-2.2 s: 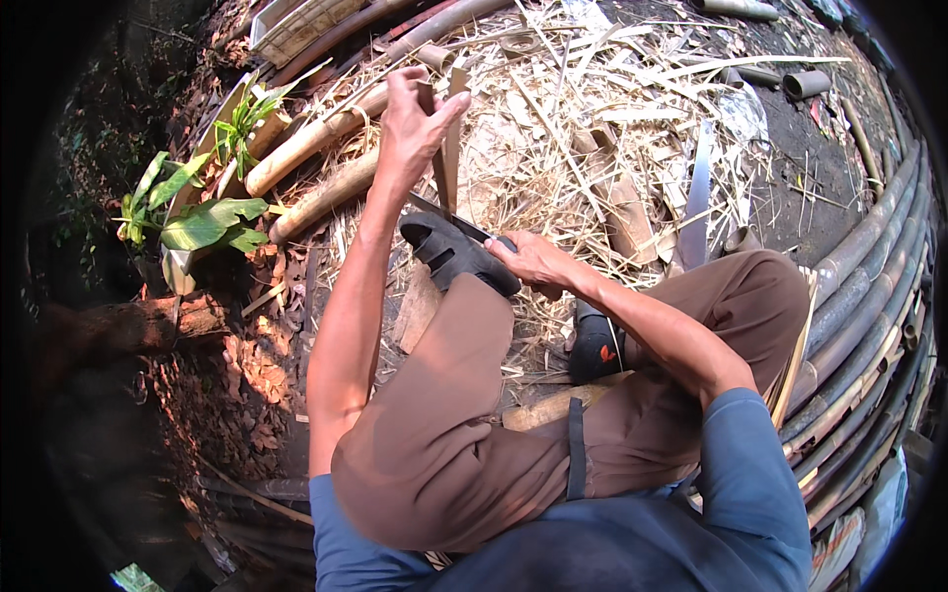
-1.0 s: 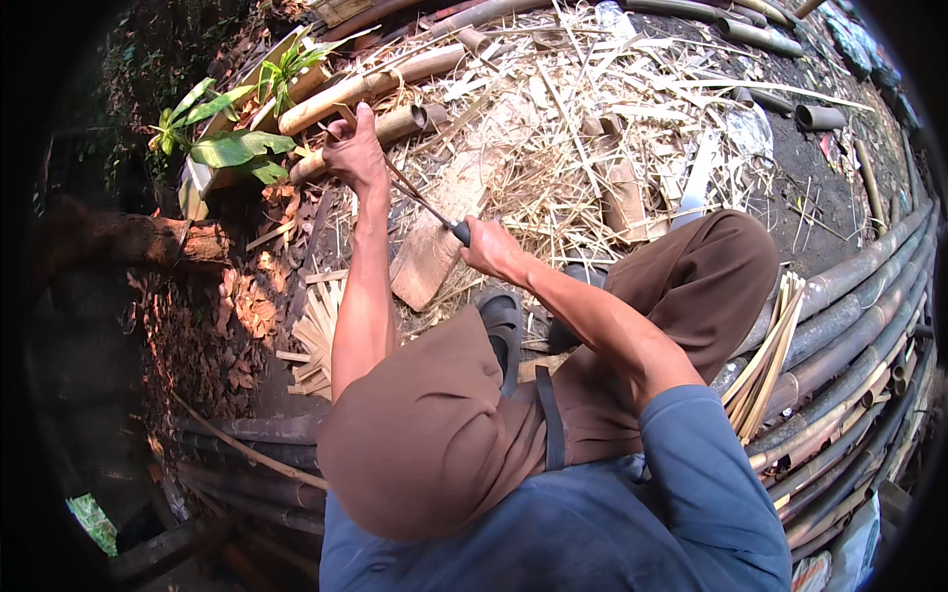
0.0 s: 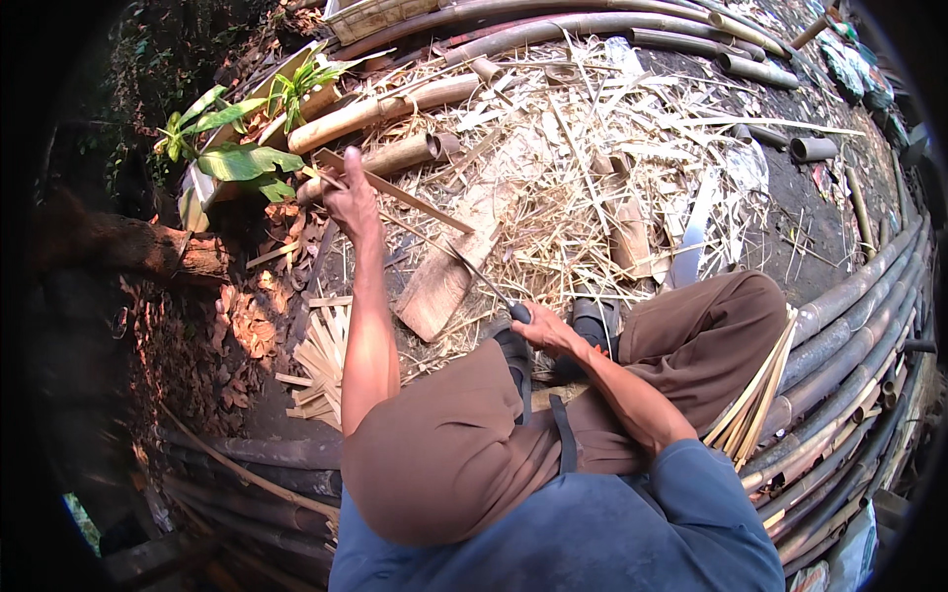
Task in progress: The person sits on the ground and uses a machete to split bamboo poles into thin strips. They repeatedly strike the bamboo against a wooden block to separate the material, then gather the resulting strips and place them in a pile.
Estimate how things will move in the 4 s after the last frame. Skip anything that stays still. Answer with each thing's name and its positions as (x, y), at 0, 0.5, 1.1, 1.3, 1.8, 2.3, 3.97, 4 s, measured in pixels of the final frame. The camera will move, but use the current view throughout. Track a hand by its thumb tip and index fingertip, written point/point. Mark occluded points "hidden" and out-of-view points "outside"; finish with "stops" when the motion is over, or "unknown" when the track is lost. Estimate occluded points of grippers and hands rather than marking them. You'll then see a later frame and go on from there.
machete with dark handle: (489, 284) (442, 276) (490, 268) (493, 263) (483, 238) (487, 255) (482, 264) (483, 266)
pale flat bamboo strip: (397, 192) (384, 226) (393, 229) (387, 225) (374, 252) (395, 294) (436, 530) (436, 530)
second flat bamboo strip: (393, 219) (373, 254) (385, 260) (379, 260) (397, 292) (404, 266) (420, 490) (420, 490)
left hand: (357, 152)/(353, 170) (323, 218)/(325, 222) (339, 224)/(341, 226) (324, 224)/(327, 227) (299, 253)/(318, 257) (318, 283)/(350, 268) (297, 309)/(328, 298) (295, 305)/(326, 295)
right hand: (515, 325)/(520, 319) (464, 315)/(471, 298) (499, 295)/(509, 296) (508, 292)/(518, 296) (469, 262)/(470, 241) (484, 306)/(470, 287) (494, 330)/(498, 320) (495, 329)/(498, 319)

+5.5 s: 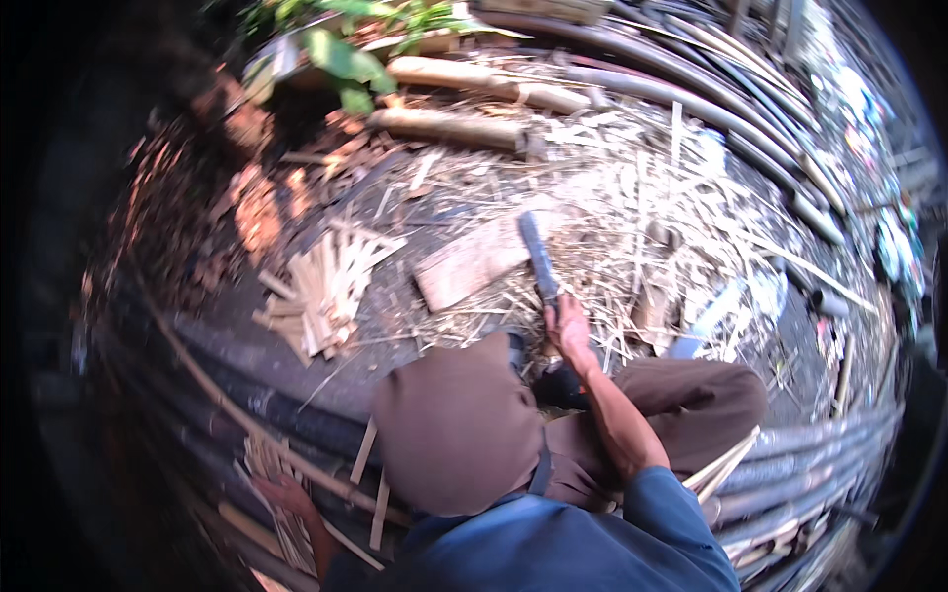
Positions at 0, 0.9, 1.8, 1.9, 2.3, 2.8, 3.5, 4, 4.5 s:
machete with dark handle: (542, 269) (519, 280) stops
left hand: (277, 473)/(253, 475) (589, 243)/(596, 240) (554, 220)/(554, 218) (545, 211)/(544, 209) (550, 214)/(550, 211) (590, 184)/(594, 171) (585, 195)/(577, 174) (546, 213)/(550, 190) (526, 208)/(518, 192)
right hand: (549, 306)/(559, 300) (393, 329)/(404, 314) (441, 351)/(456, 328) (440, 352)/(455, 327) (469, 284)/(482, 271) (717, 307)/(716, 312) (720, 222)/(720, 228) (784, 216)/(795, 218) (790, 210)/(797, 207)

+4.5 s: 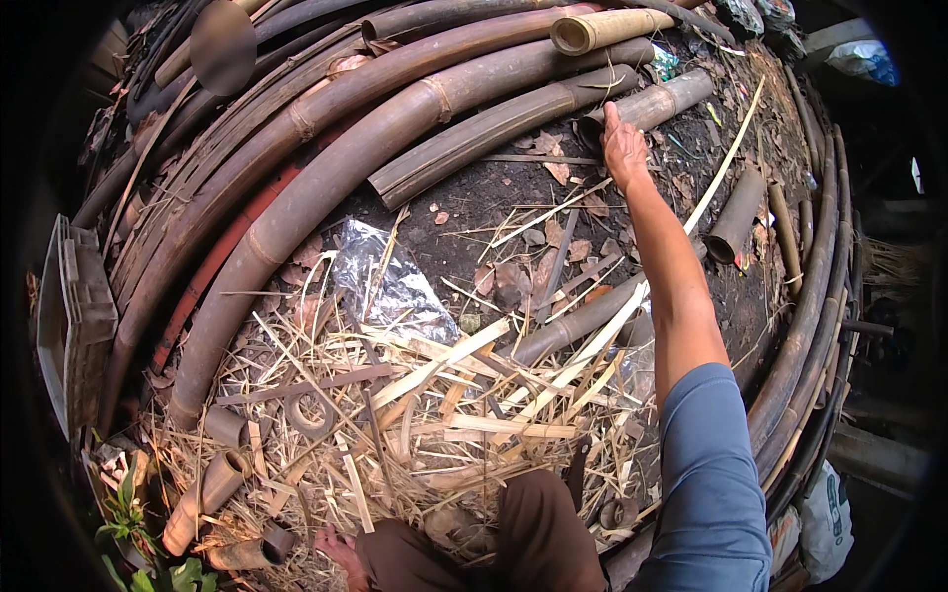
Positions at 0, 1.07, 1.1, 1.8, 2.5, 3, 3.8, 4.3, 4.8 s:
thick dark bamboo tube: (652, 105) (347, 511) (341, 515) outside outside stops
left hand: (344, 534)/(324, 524) (374, 506)/(350, 496) (375, 505)/(351, 495) outside outside outside outside outside (435, 590)/(423, 588)
right hand: (604, 130)/(613, 112) outside outside/(501, 588) outside outside outside outside (454, 581)/(451, 567) (460, 567)/(466, 550)

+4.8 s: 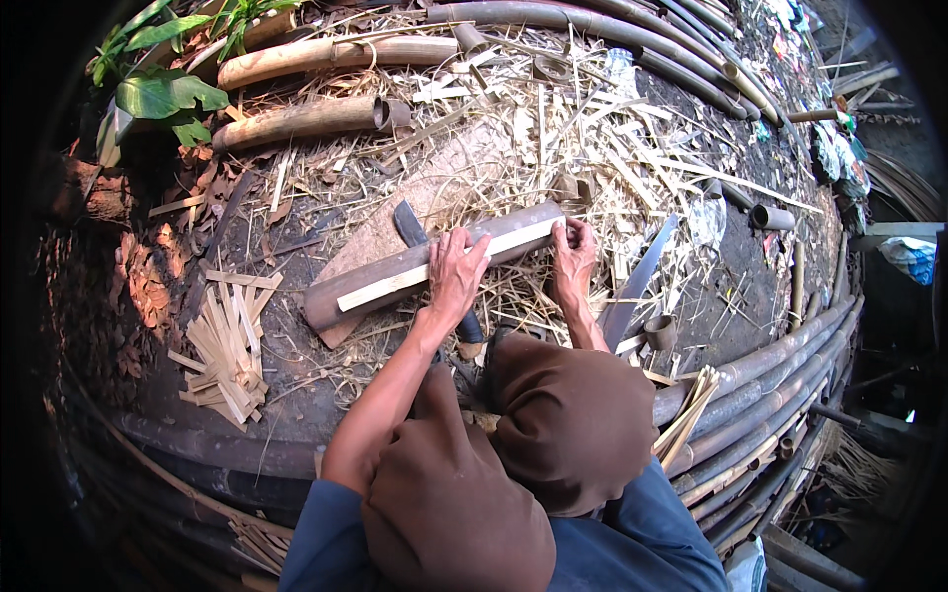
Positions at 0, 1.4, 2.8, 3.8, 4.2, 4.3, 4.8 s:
pale flat bamboo strip: (452, 263) (217, 360) (505, 220) (505, 213) (512, 215) (511, 216) (502, 213)
thick dark bamboo tube: (438, 269) (439, 260) (514, 232) (522, 226) (540, 227) (539, 227) (550, 218)
left hand: (485, 261)/(488, 237) (218, 348)/(229, 336) (395, 248)/(376, 234) (392, 222)/(382, 224) (558, 173)/(550, 147) (579, 207)/(565, 172) (576, 251)/(562, 180)
right hand: (559, 223)/(566, 222) (416, 270)/(393, 243) (542, 239)/(539, 218) (535, 222)/(529, 202) (526, 223)/(522, 206) (520, 222)/(513, 202) (512, 245)/(509, 216)

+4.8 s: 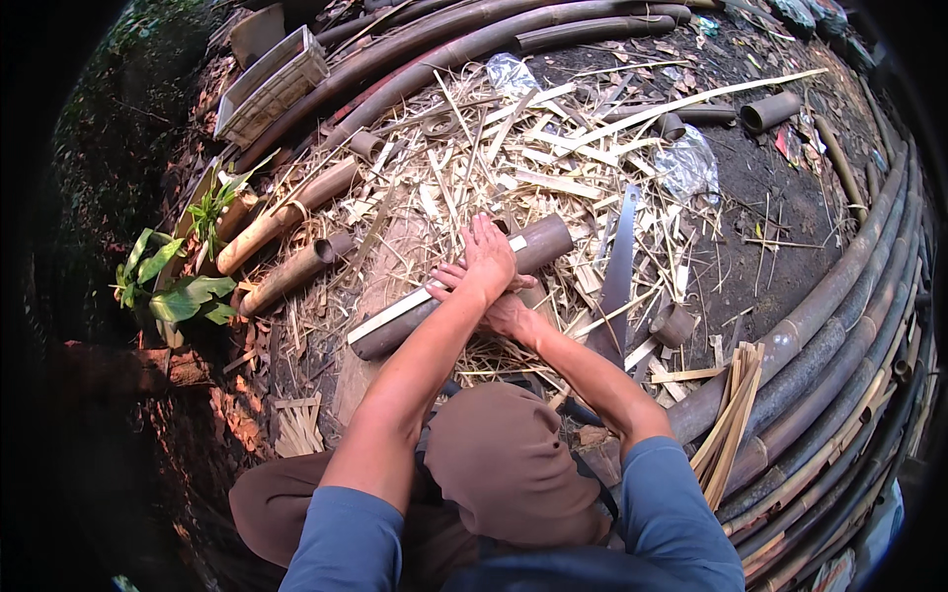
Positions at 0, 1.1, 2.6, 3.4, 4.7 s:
pale flat bamboo strip: (437, 290) (447, 268) (446, 268) (467, 257) (466, 260)
hand saw: (618, 277) (618, 277) (618, 274) (621, 294) (731, 229)
left hand: (537, 284)/(492, 224) (553, 250)/(531, 222) (553, 239)/(536, 234) (539, 273)/(528, 225) (546, 273)/(524, 207)
right hand: (456, 313)/(442, 290) (589, 295)/(586, 280) (614, 350)/(613, 336) (574, 414)/(585, 398) (758, 325)/(767, 318)

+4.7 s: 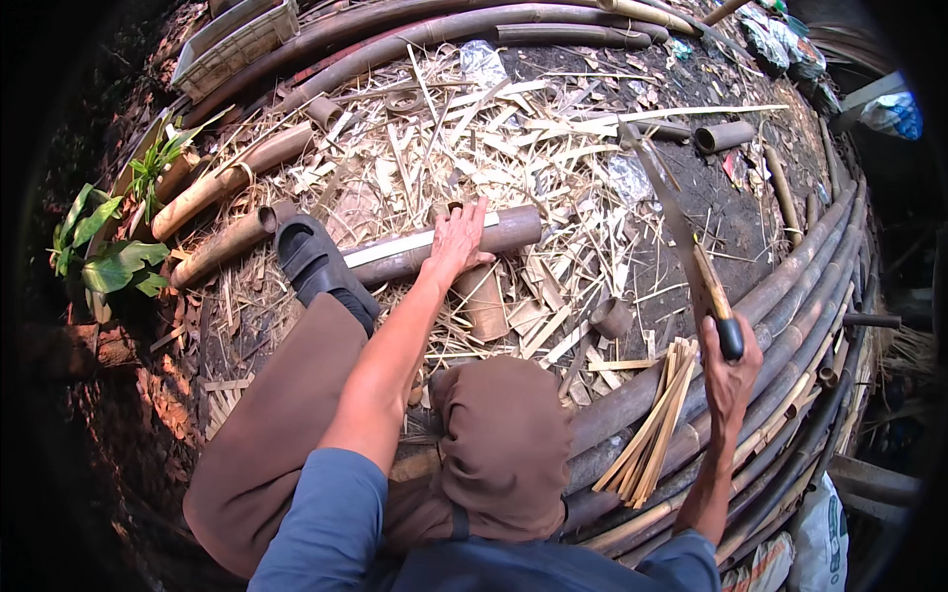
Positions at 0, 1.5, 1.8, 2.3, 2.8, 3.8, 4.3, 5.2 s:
hand saw: (684, 240) (524, 280) (513, 227) (510, 258) (516, 291) (533, 334) (532, 341) (527, 341)
left hand: (493, 261)/(481, 195) (487, 261)/(481, 219) (489, 259)/(482, 218) (489, 260)/(483, 218) (489, 260)/(482, 219) (490, 261)/(483, 220) (488, 260)/(484, 214) (486, 266)/(482, 222)
right hand: (704, 323)/(712, 318) (554, 362)/(565, 332) (536, 308)/(551, 281) (541, 341)/(554, 311) (547, 380)/(562, 348) (555, 420)/(568, 390) (556, 427)/(569, 393) (551, 410)/(564, 378)

